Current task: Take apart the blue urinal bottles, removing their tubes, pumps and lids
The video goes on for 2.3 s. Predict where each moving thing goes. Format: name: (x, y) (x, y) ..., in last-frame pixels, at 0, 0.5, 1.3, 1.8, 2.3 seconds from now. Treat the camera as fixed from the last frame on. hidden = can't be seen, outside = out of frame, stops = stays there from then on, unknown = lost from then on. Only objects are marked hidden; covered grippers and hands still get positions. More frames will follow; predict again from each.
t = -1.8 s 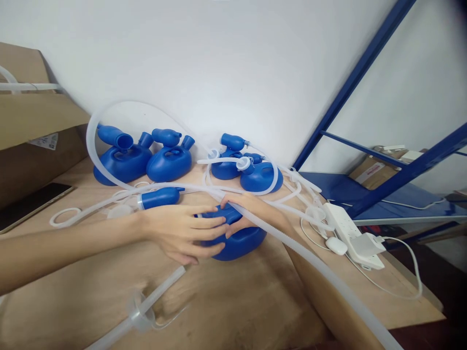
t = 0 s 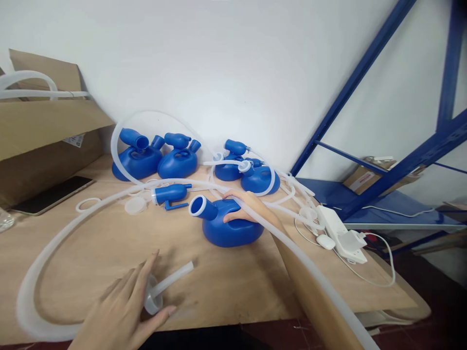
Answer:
translucent lid with long tube: (152, 294) (172, 253) (195, 209) (192, 211) (198, 210)

